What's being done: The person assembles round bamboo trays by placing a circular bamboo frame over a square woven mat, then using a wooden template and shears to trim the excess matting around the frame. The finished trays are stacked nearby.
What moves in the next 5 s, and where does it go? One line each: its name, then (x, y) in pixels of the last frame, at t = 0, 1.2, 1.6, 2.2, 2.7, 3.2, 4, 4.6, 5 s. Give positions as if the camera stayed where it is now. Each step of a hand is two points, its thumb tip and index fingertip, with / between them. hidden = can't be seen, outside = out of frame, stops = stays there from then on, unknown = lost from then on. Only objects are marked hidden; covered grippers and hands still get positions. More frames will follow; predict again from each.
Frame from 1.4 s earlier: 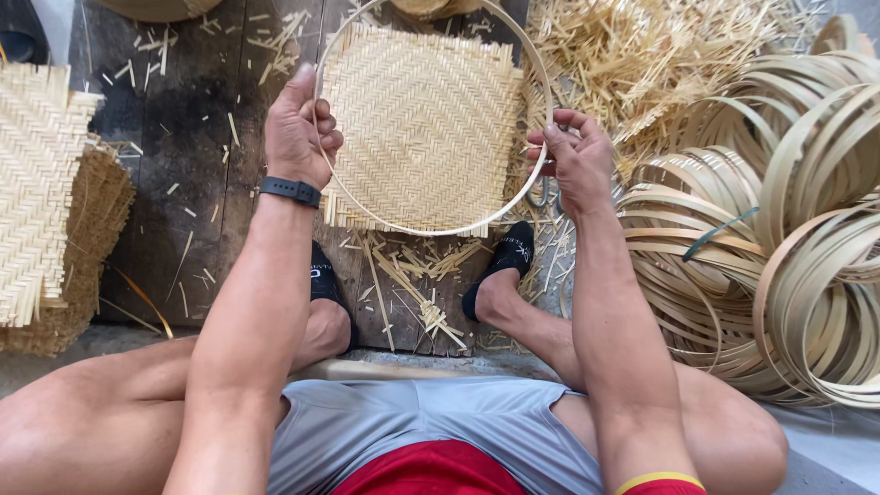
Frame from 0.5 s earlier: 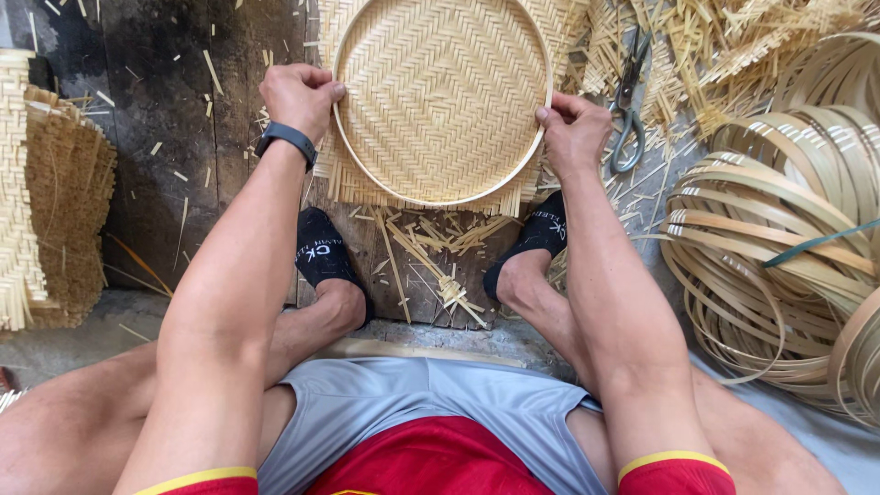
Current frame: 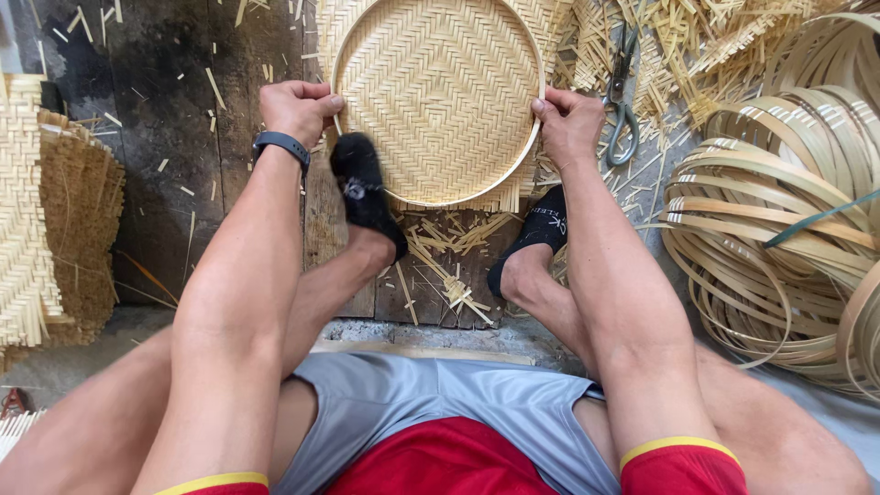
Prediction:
circular bamboo hoop: (437, 94) (457, 99) (448, 96) (446, 114) (441, 110) (445, 113) (437, 91) (426, 111) (450, 125)
woven bamboo mat (tray base): (437, 94) (454, 91) (440, 92) (444, 108) (435, 108) (436, 118) (437, 91) (426, 111) (443, 159)
right hand: (534, 97)/(540, 81) (401, 203)/(405, 135) (454, 32)/outside (514, 20)/(509, 59) outside/(414, 14) outside/(404, 13) (764, 177)/(762, 157) (528, 82)/(504, 90) (609, 88)/(555, 94)

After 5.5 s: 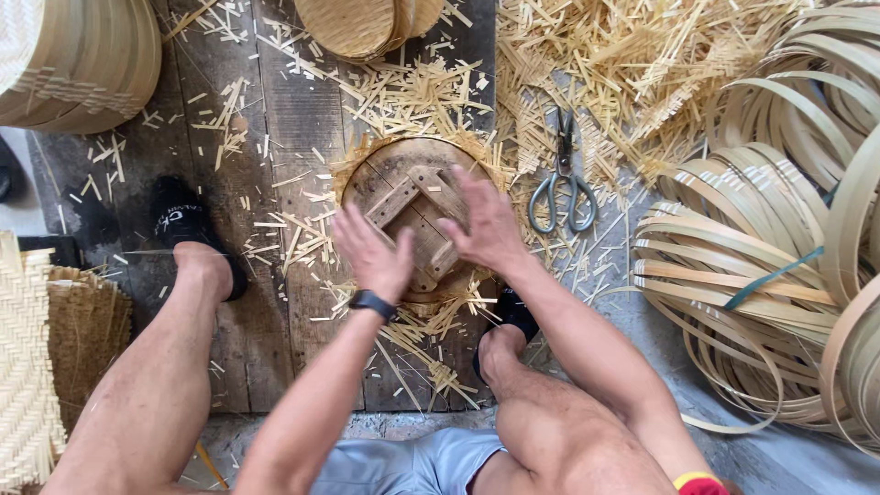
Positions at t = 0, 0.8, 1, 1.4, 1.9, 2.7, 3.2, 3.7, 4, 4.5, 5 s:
circular bamboo hoop: (419, 220) (424, 235) (423, 233) (421, 222) (423, 224) (414, 228) (417, 232) (413, 237) stops
woven bamboo mat (tray base): (419, 305) (420, 145) (422, 147) (425, 140) (425, 140) (401, 153) (412, 156) (409, 159) (414, 164) (386, 166) (402, 165)
round wooden template: (417, 217) (424, 233) (423, 233) (422, 222) (423, 223) (414, 228) (418, 232) (413, 235) stops
metal shears: (562, 172) (562, 172) (564, 179) (550, 242) (524, 200) (526, 202) (534, 200) (515, 201) (496, 194) (481, 184) (513, 206)
left hand: (401, 228)/(339, 200) (453, 229)/(394, 196) (479, 235)/(420, 187) (464, 255)/(450, 200) (463, 260)/(451, 201) (425, 286)/(460, 240) (451, 278)/(439, 218) (453, 285)/(433, 219) (452, 292)/(438, 227) (427, 306)/(440, 240) (477, 249)/(416, 204)
right hand: (449, 221)/(466, 172) (552, 199)/(581, 185) (548, 219)/(582, 198) (539, 252)/(564, 244) (539, 212)/(552, 210) (539, 211)/(553, 207) (549, 209)/(564, 209) (536, 201)/(546, 204) (532, 199)/(529, 192) (509, 199)/(523, 183) (520, 226)/(546, 206)

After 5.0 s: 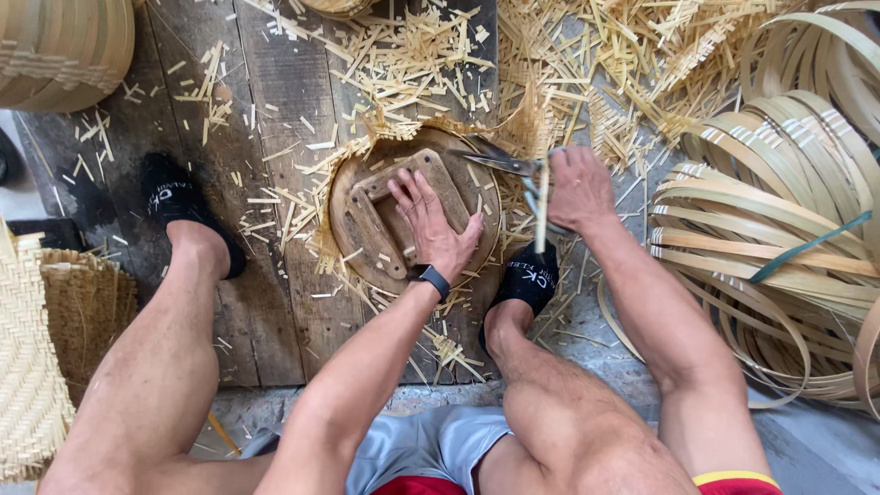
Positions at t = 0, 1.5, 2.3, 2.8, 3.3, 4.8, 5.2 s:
woven bamboo mat (tray base): (399, 127) (383, 124) (439, 117) hidden hidden hidden hidden
metal shears: (523, 168) (490, 151) (527, 164) (520, 149) (501, 160) (588, 134) (569, 142)
left hand: (483, 216)/(415, 169) (493, 212)/(431, 181) (464, 261)/(442, 192) (442, 274)/(442, 206) (436, 287)/(453, 220) (465, 116)/(456, 109) (476, 134)/(465, 125)
right hand: (530, 190)/(559, 167) (526, 174)/(545, 138) (562, 171)/(568, 157) (571, 178)/(573, 156) (541, 185)/(549, 163) (542, 189)/(584, 165) (496, 208)/(501, 208)

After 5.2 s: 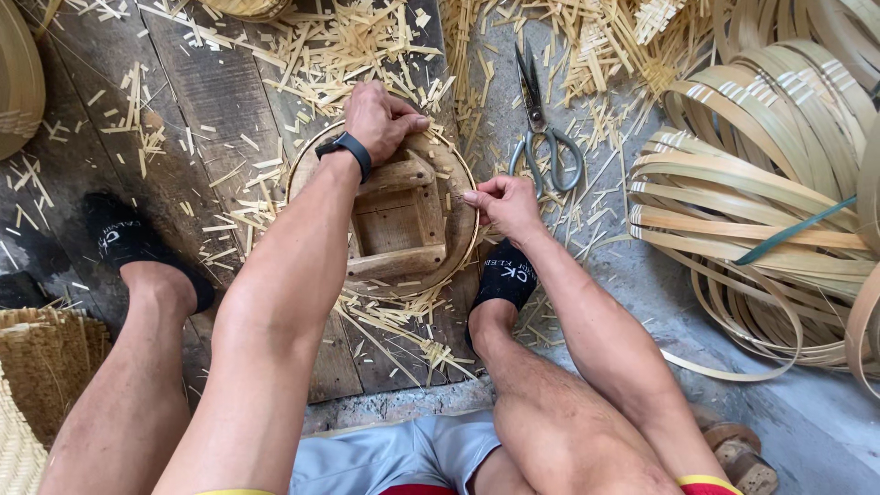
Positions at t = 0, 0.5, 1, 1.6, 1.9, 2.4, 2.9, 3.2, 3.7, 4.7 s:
circular bamboo hoop: (385, 210) (384, 202) (386, 198) (390, 166) (390, 165) (310, 128) (215, 134) (302, 168) (347, 174) outside
woven bamboo mat (tray base): hidden hidden hidden hidden hidden (299, 131) (215, 134) (302, 168) (347, 174) outside
round wooden template: (388, 214) (384, 205) (385, 200) (388, 168) (388, 169) (351, 125) (483, 207) (445, 193) (415, 187) (355, 175)
left hand: (431, 120)/(419, 111) (304, 152)/(299, 153) (302, 173)/(298, 172) (362, 251)/(354, 249) (362, 249)/(352, 248) (328, 241)/(294, 182) (51, 193)/(111, 136) (126, 134)/(175, 149) (458, 192)/(422, 155) (113, 166)/(117, 136)
right hand: (466, 194)/(473, 193) (464, 222)/(470, 215) (469, 218)/(475, 210) (478, 206)/(484, 208) (475, 205)/(482, 206) (359, 180)/(364, 148) (576, 185)/(516, 163) (493, 183)/(428, 200) (488, 230)/(478, 233) (490, 207)/(488, 214)

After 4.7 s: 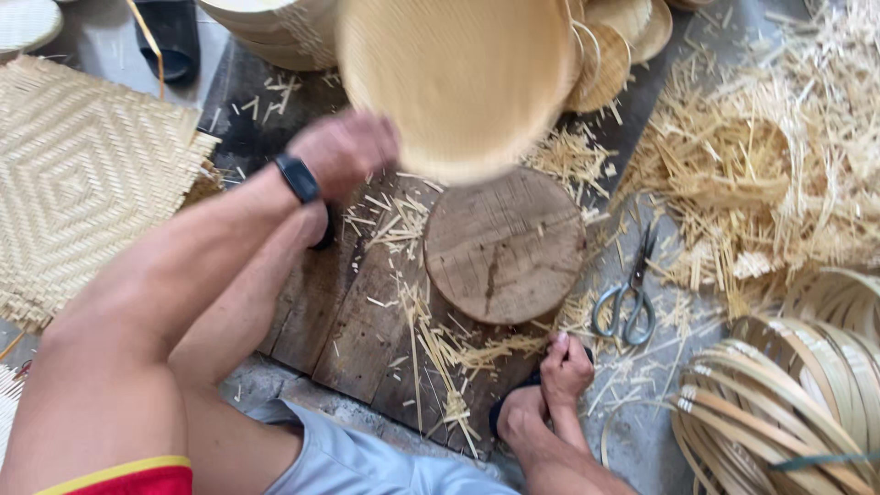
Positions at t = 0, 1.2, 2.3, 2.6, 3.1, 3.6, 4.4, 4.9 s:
circular bamboo hoop: (457, 62) outside stops
woven bamboo mat (tray base): (457, 62) outside stops
small round bamboo tray: (598, 66) (598, 66) (598, 66) (598, 66) (622, 73) (577, 46) outside outside
small round bamboo tray: hidden outside outside (563, 25) (534, 38) hidden hidden hidden
left hand: (362, 145)/(382, 132) (524, 77)/(481, 38) outside (550, 80)/(515, 74) (544, 88)/(536, 88) (525, 73)/(523, 71) (427, 100)/(422, 66) (170, 252)/(134, 238)
right hand: (563, 334)/(555, 338) (554, 365)/(552, 362) (551, 358)/(550, 353) (549, 364)/(549, 358) (547, 370)/(547, 361) (547, 369)/(546, 362) (549, 354)/(549, 349) (532, 305)/(519, 316)

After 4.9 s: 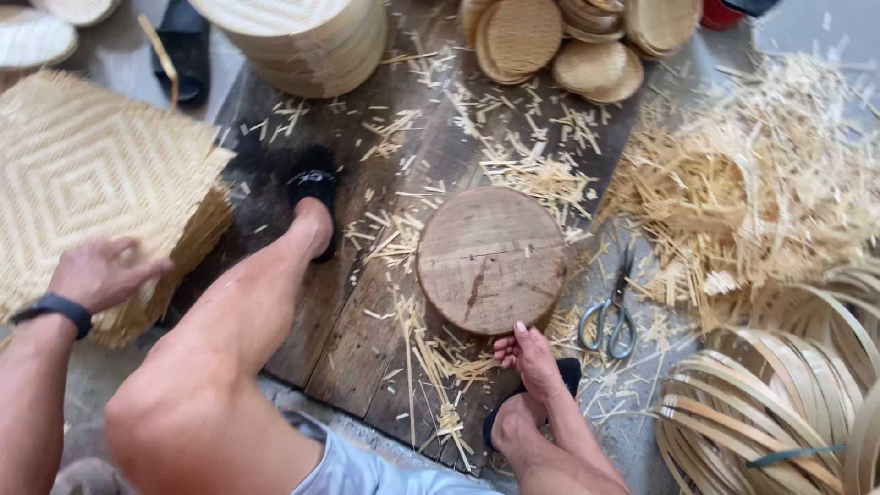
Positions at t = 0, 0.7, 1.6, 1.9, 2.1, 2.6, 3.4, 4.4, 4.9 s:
square woven bamboo mat: (89, 193) (103, 170) (508, 258) (490, 262) (486, 261) (485, 262) (542, 300) (477, 255) (467, 261)
left hand: (172, 262)/(135, 249) (32, 141)/(47, 148) (410, 228)/(406, 228) (428, 242)/(411, 230) (425, 238)/(415, 227) (423, 244)/(383, 212) (502, 350)/(510, 347) (450, 345)/(481, 280) (443, 354)/(466, 279)
right hand: (519, 321)/(507, 333) (537, 336)/(524, 345) (554, 304)/(562, 294) (541, 307)/(553, 301) (545, 310)/(551, 316) (547, 345)/(551, 338) (484, 327)/(497, 287) (499, 326)/(525, 286) outside

